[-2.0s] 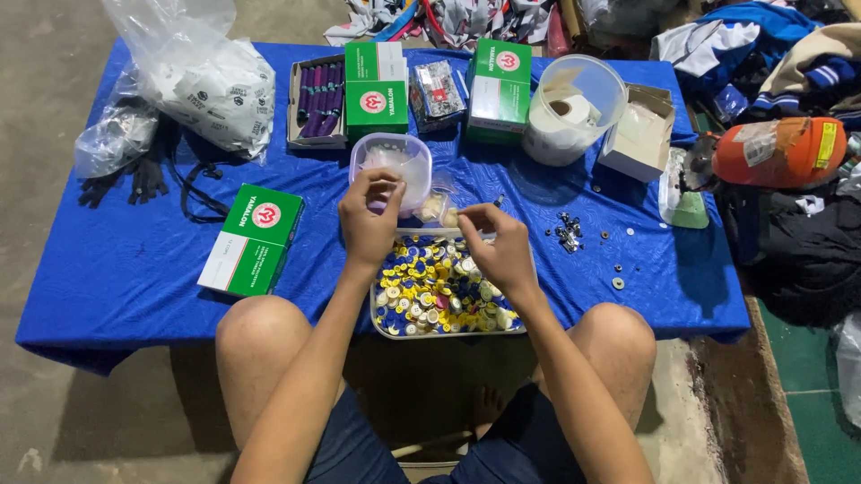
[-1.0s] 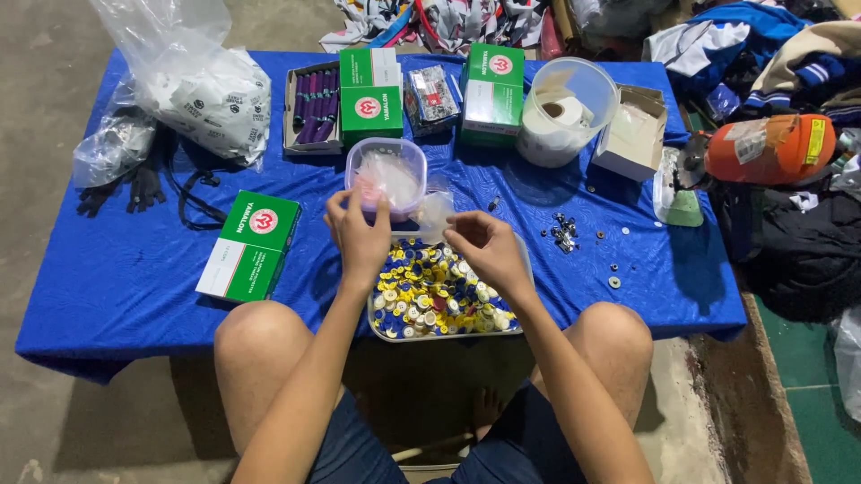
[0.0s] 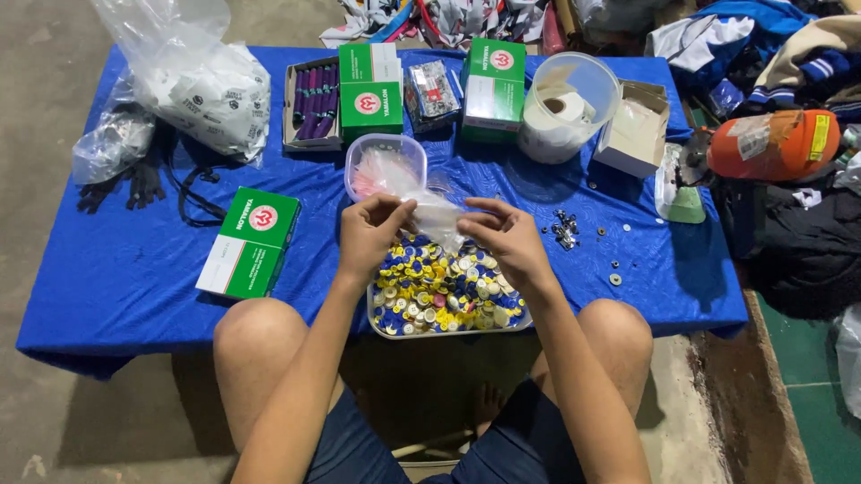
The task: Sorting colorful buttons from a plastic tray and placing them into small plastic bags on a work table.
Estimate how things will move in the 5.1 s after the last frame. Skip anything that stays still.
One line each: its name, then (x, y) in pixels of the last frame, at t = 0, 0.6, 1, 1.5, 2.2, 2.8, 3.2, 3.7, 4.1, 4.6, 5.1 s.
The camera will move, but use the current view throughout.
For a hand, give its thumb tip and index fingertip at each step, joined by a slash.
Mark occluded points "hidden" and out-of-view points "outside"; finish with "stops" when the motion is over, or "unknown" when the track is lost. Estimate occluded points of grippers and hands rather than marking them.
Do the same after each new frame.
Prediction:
small clear plastic bag: (433, 218) (421, 216) (422, 251) (418, 254) (429, 253) (431, 243) (421, 248) (418, 238) (417, 238) (410, 232) (409, 233)
left hand: (417, 203)/(410, 210) (371, 185)/(409, 201) (439, 232)/(446, 218) (424, 213)/(442, 216) (447, 255)/(456, 225) (442, 259)/(434, 240) (436, 249)/(426, 248) (430, 238)/(426, 237) (433, 240)/(427, 236) (423, 230)/(417, 227) (424, 235)/(418, 233)
right hand: (455, 225)/(465, 199) (447, 224)/(451, 217) (442, 235)/(443, 221) (448, 251)/(449, 240) (442, 263)/(435, 242) (459, 238)/(450, 223) (438, 276)/(439, 246) (448, 262)/(442, 252) (431, 310)/(426, 293) (411, 306)/(405, 283) (402, 316)/(409, 295)

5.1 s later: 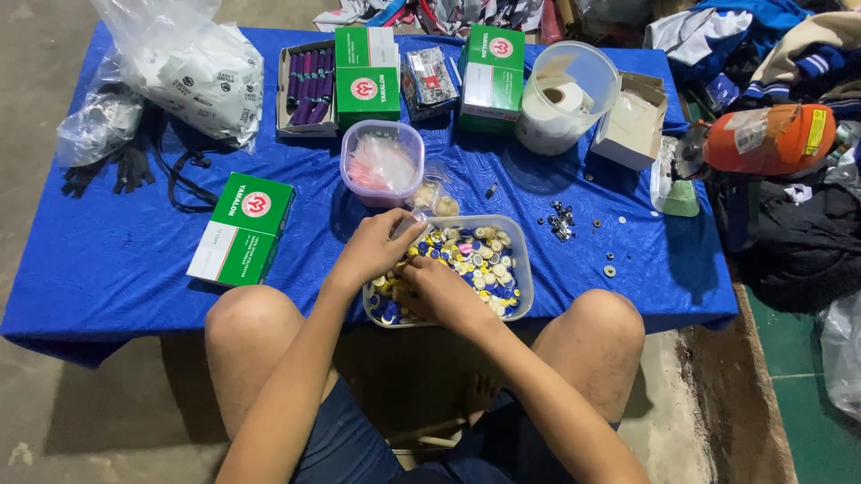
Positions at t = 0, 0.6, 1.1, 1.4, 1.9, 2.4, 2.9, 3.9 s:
small clear plastic bag: (408, 222) (406, 226) (414, 232) (410, 232) (420, 246) (426, 249) (429, 253) (438, 250)
left hand: (424, 224)/(417, 222) (421, 225)/(417, 225) (442, 243)/(425, 224) (433, 245)/(427, 220) (441, 265)/(436, 237) (445, 280)/(434, 239) (444, 282)/(441, 242) (459, 279)/(441, 248)
right hand: (399, 305)/(406, 285) (421, 263)/(423, 253) (451, 252)/(435, 235) (447, 244)/(438, 233) (458, 235)/(450, 228) (446, 252)/(441, 246) (450, 251)/(446, 243) (456, 239)/(451, 228)

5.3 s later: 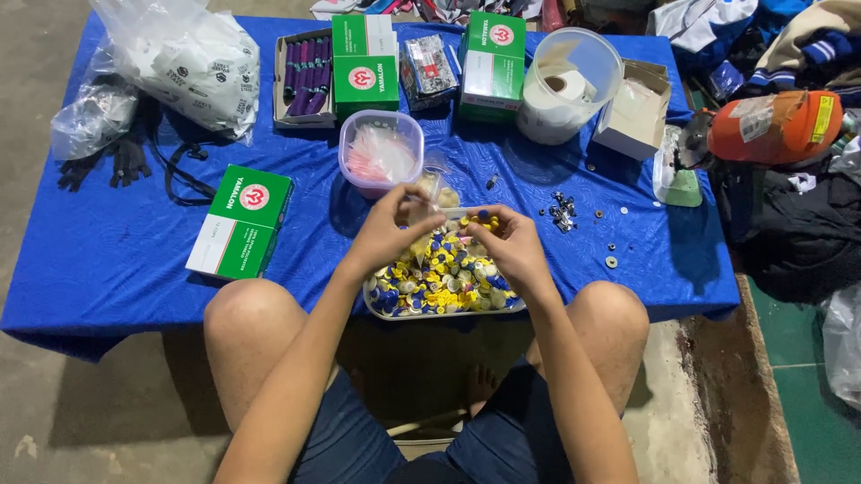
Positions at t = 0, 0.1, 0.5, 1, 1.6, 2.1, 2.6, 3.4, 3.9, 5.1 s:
small clear plastic bag: (417, 210) (415, 201) (407, 208) (415, 211) (420, 228) (418, 226) (420, 229) (431, 248) (439, 246) (442, 234)
left hand: (448, 222)/(432, 198) (437, 201)/(427, 190) (396, 172)/(420, 181) (410, 179)/(428, 197) (445, 245)/(434, 228) (440, 245)/(437, 228) (439, 246)/(434, 234) (451, 278)/(458, 237) (454, 272)/(460, 234) (457, 256)/(456, 214)
right hand: (465, 225)/(468, 211) (460, 236)/(458, 220) (450, 262)/(436, 250) (440, 312)/(439, 292) (432, 271)/(435, 258) (445, 247)/(439, 239) (450, 240)/(449, 232) (454, 254)/(449, 241) (471, 254)/(453, 240) (469, 240)/(465, 216)

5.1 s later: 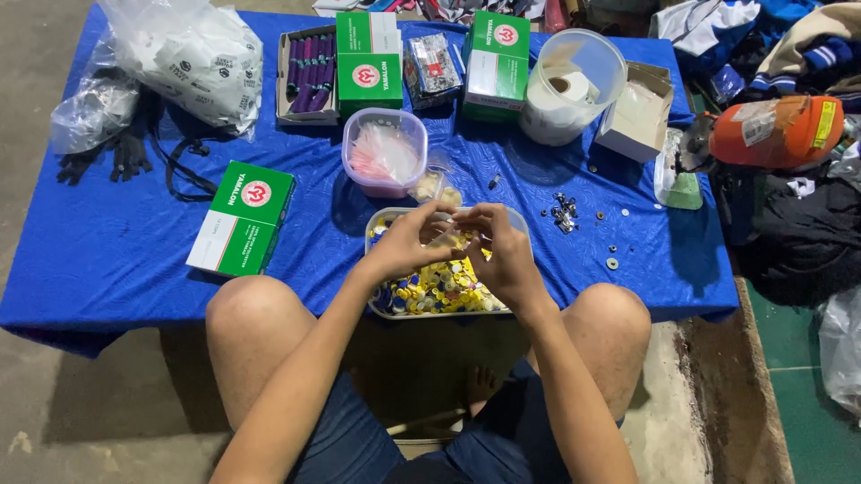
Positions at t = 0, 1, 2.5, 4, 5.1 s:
small clear plastic bag: (445, 233) (426, 195) (427, 199) (437, 220) (431, 232)
left hand: (459, 255)/(459, 213) (420, 188)/(428, 183) (435, 197)/(439, 189) (445, 213)/(456, 215) (447, 250)/(450, 214)
right hand: (472, 239)/(468, 216) (443, 266)/(437, 248) (418, 286)/(419, 285) (468, 219)/(464, 207) (452, 233)/(446, 208)

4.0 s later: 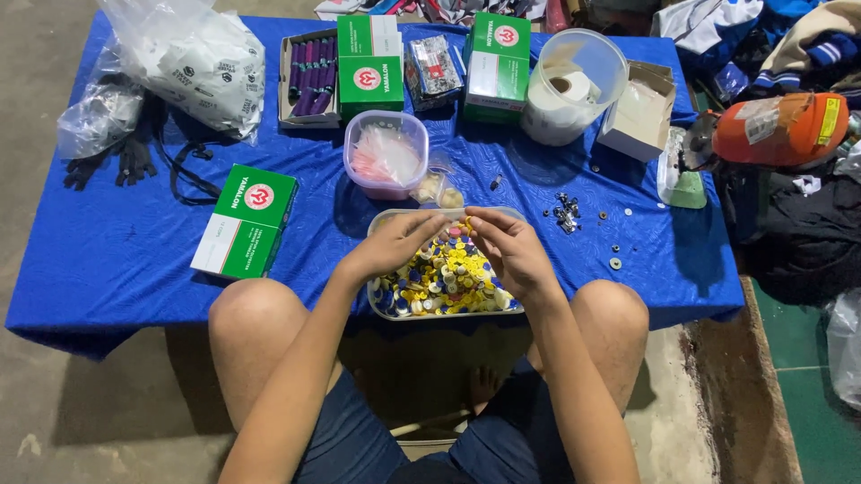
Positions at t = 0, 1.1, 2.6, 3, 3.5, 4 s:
small clear plastic bag: (439, 222) (432, 233) (438, 228) (439, 229) (435, 227) (423, 203)
left hand: (446, 214)/(458, 216) (449, 251)/(452, 216) (463, 255)/(458, 208) (457, 253)/(451, 194) (460, 244)/(459, 208) (416, 183)/(437, 193)
right hand: (469, 220)/(466, 208) (454, 234)/(447, 210) (470, 220)/(470, 200) (473, 220)/(453, 199) (466, 236)/(470, 188) (483, 220)/(470, 203)

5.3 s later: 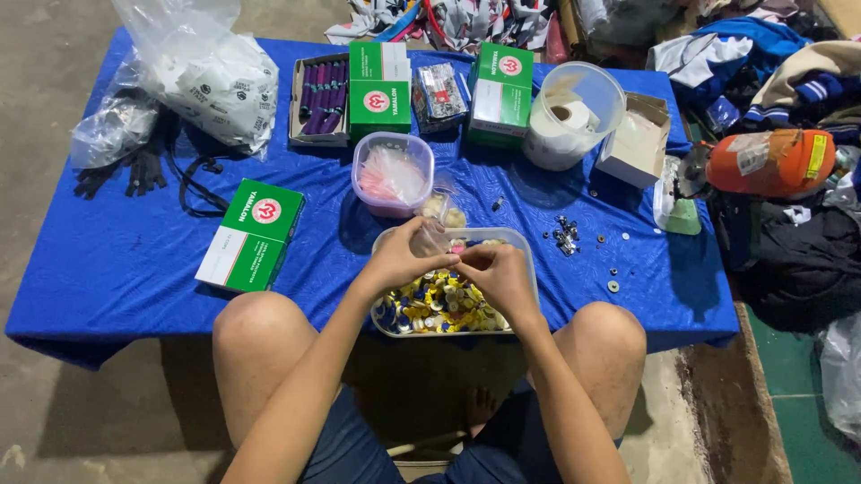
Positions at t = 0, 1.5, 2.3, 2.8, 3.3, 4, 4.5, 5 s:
left hand: (460, 260)/(446, 229) (462, 261)/(457, 223) (442, 227)/(446, 219) (446, 250)/(445, 230) (444, 247)/(444, 227) (455, 248)/(455, 240) (450, 241)/(447, 235) (447, 241)/(441, 229)
right hand: (448, 263)/(449, 260) (474, 240)/(458, 218) (459, 280)/(453, 268) (448, 262)/(447, 242) (449, 257)/(450, 245) (452, 253)/(457, 251) (451, 251)/(450, 244) (452, 258)/(447, 248)

